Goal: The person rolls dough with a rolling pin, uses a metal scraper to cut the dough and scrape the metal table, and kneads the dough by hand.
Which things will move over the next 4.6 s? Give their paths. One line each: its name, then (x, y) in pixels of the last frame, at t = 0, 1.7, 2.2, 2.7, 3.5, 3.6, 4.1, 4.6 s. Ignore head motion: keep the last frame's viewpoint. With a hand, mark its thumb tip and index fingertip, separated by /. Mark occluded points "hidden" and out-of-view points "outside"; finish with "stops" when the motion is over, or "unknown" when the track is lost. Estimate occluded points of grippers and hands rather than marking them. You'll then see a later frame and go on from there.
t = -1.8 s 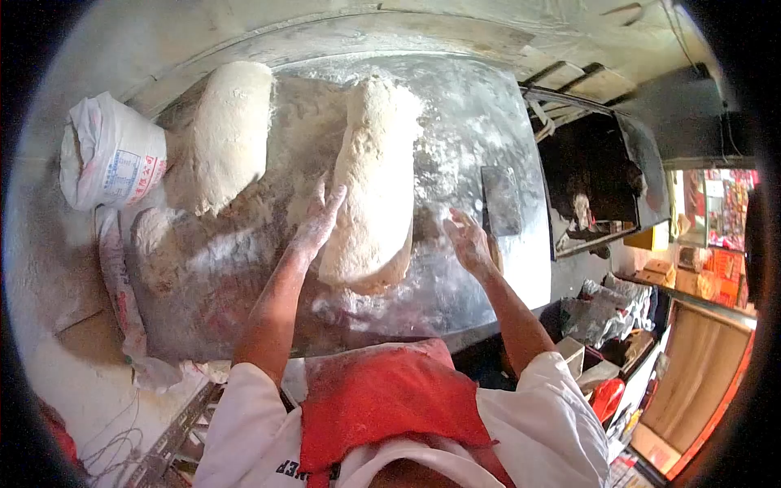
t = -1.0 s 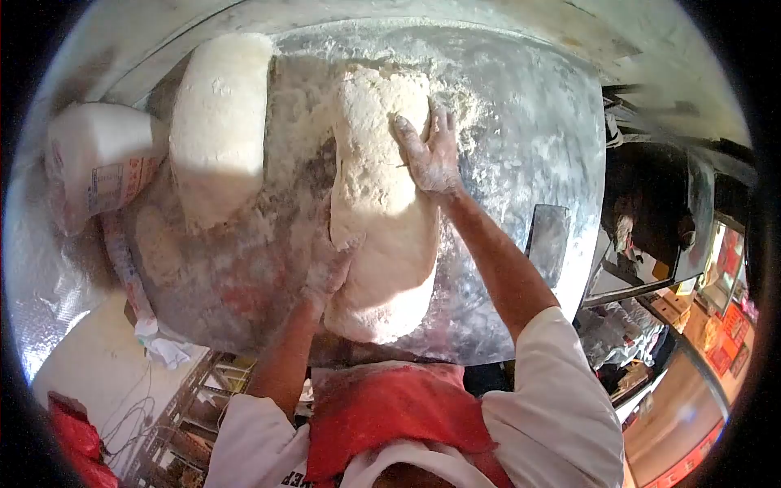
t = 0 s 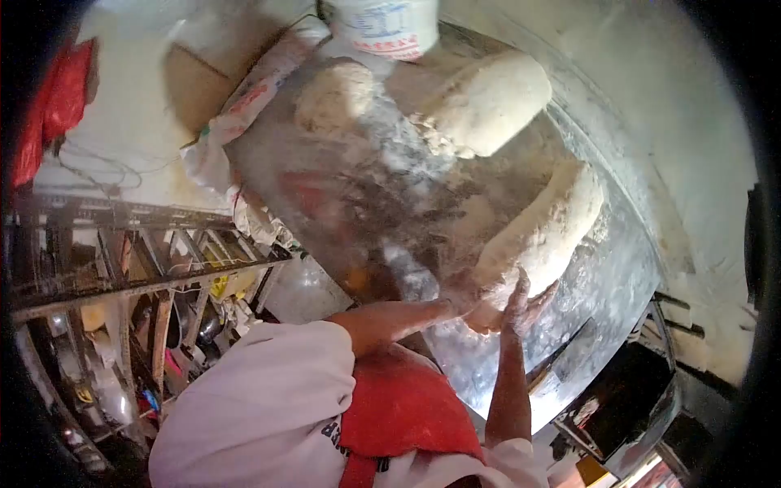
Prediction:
wooden rolling pin: hidden hidden (115, 382) (124, 385) (250, 390) (296, 384) (480, 324) (492, 308)
left hand: (495, 282)/(481, 248) (262, 405)/(261, 398) (129, 385)/(121, 384) (134, 395)/(137, 391) (274, 439)/(269, 422) (290, 437)/(291, 421) (390, 372)/(404, 356) (461, 263)/(470, 254)
right hand: (527, 277)/(558, 277) (421, 309)/(445, 290) (431, 402)/(437, 396) (446, 393)/(443, 387) (265, 429)/(267, 423) (299, 422)/(303, 415) (490, 395)/(497, 389) (520, 352)/(524, 354)

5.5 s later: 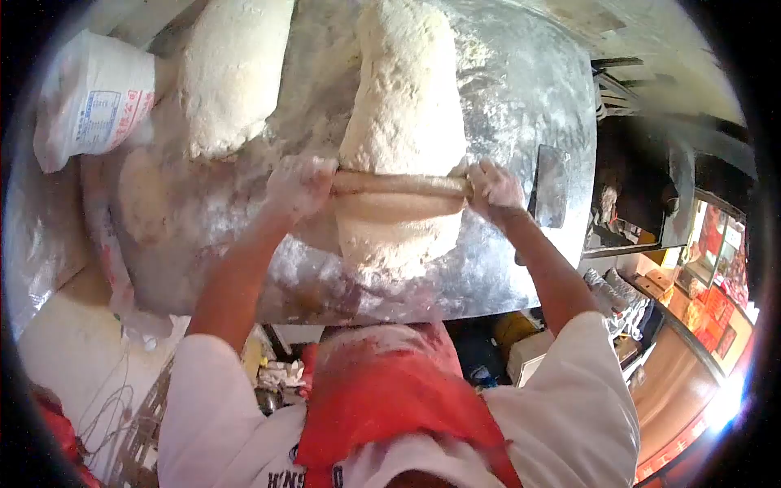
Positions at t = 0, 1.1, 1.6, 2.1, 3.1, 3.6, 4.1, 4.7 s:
wooden rolling pin: (400, 184) (397, 118) (400, 89) (401, 65) outside (402, 19) (395, 135) (395, 229)
left hand: (328, 177)/(321, 171) (321, 95)/(328, 85) (329, 68)/(337, 53) (337, 54)/(340, 37) outside (326, 6)/outside (321, 143)/(320, 133) (317, 231)/(322, 201)
right hand: (469, 188)/(469, 178) (464, 133)/(470, 125) (469, 104)/(474, 103) (474, 77)/(477, 73) (484, 27)/(491, 28) (478, 41)/(482, 41) (462, 144)/(466, 139) (471, 223)/(476, 219)

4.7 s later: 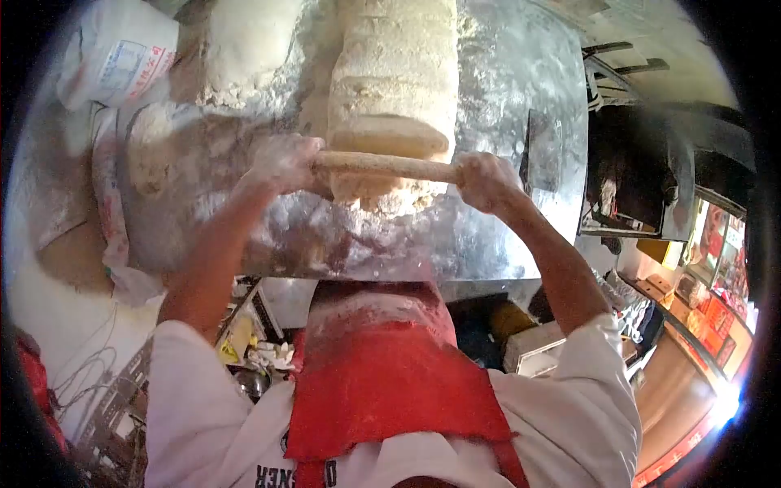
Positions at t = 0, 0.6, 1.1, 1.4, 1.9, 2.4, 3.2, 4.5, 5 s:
wooden rolling pin: (386, 165) (386, 141) (395, 99) (392, 104) (396, 62) (401, 42) (404, 12) (396, 69) (385, 155)
left hand: (311, 163)/(318, 137) (304, 132)/(310, 126) (310, 98)/(319, 80) (323, 87)/(328, 80) (331, 49)/(329, 47) (332, 33)/(337, 24) (330, 16)/(336, 11) (324, 56)/(338, 42) (319, 142)/(319, 134)
right hand: (461, 163)/(466, 162) (463, 153)/(473, 150) (472, 120)/(478, 123) (455, 117)/(461, 108) (454, 76)/(462, 61) (459, 53)/(461, 44) (471, 26)/(473, 26) (458, 81)/(461, 76) (447, 154)/(451, 149)

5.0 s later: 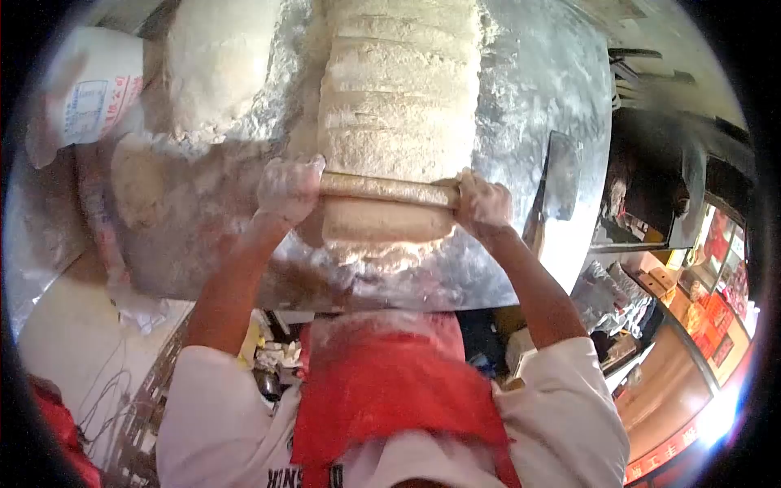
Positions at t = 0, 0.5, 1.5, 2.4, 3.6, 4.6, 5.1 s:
wooden rolling pin: (388, 190) (388, 232) (377, 314) (353, 413) (340, 232) (423, 259) (370, 236)
left hand: (313, 178)/(312, 167) (316, 230)/(322, 218) (349, 283)/(364, 271) (330, 445)/(332, 441) (294, 94)/(292, 111) (381, 306)/(369, 258) (378, 217)/(395, 210)
right hand: (457, 185)/(462, 178) (453, 227)/(457, 224) (452, 349)/(460, 335) (400, 405)/(411, 394) (397, 330)/(410, 316) (470, 233)/(479, 214) (532, 228)/(559, 208)

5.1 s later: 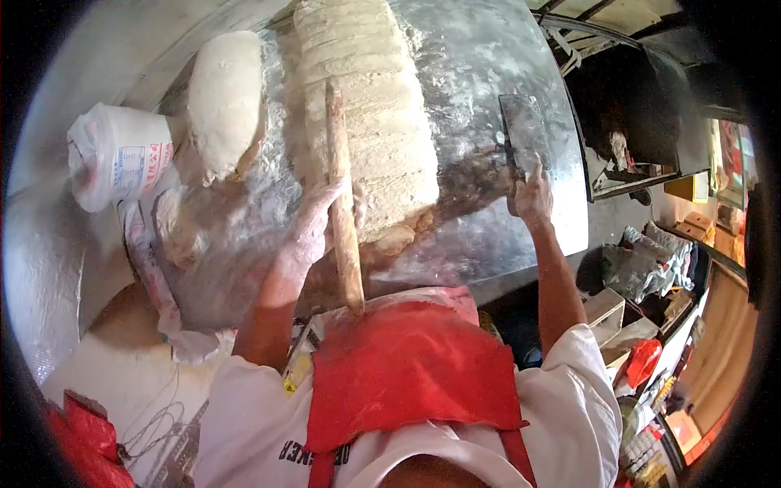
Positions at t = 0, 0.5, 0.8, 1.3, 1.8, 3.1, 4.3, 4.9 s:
wooden rolling pin: (342, 199) (339, 204) (341, 202) (334, 201) (335, 197) (331, 202) (314, 207) (319, 209)
metal cleaver-style scraper: (522, 137) (496, 136) (339, 255) (329, 248) (331, 250) (335, 224) (315, 266) (338, 200)
left hand: (338, 180)/(359, 181) (324, 233)/(357, 243) (307, 224)/(339, 226) (305, 231)/(336, 224) (278, 252)/(300, 241) (304, 231)/(325, 228) (280, 232)/(311, 229) (292, 228)/(323, 238)
right hand: (513, 185)/(532, 159) (499, 190)/(503, 184) (410, 285)/(394, 262) (396, 259)/(374, 232) (388, 261)/(370, 236) (394, 248)/(376, 220) (381, 272)/(357, 247) (397, 227)/(380, 202)

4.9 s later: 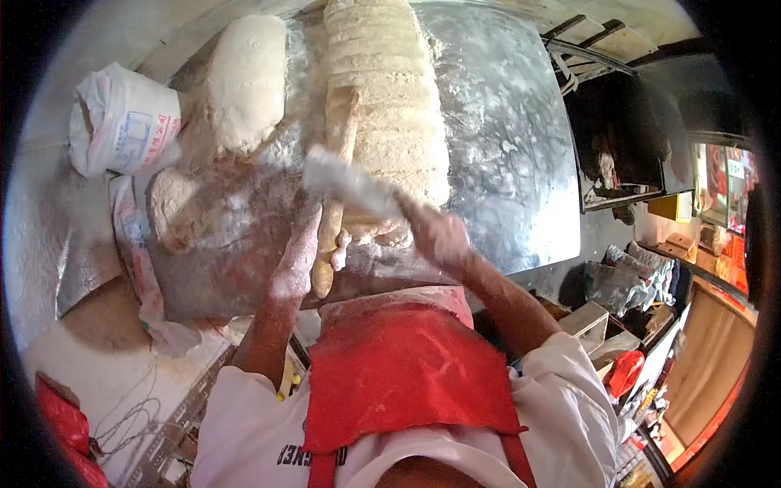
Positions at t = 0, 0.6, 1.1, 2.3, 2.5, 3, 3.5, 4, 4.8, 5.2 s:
wooden rolling pin: (334, 195) (272, 188) stops
metal cleaver-style scraper: (356, 187) (565, 187) (527, 97) (474, 108) (543, 134) (576, 215) (494, 236) (442, 273) (512, 143) (512, 143)
left hand: (315, 204)/(343, 219) (279, 235)/(259, 210) (380, 112)/(363, 83) (380, 109)/(368, 82) (381, 110)/(371, 83) (362, 162)/(341, 130) (356, 273)/(358, 240) (378, 304)/(394, 281) (341, 286)/(341, 262) (337, 250)/(330, 227)
right hand: (414, 216)/(401, 190) (547, 213)/(545, 218) (517, 123)/(516, 130) (478, 150)/(479, 153) (530, 173)/(527, 178) (553, 236)/(550, 239) (484, 264)/(480, 264) (441, 302)/(440, 297) (452, 231)/(455, 216) (420, 206)/(423, 200)

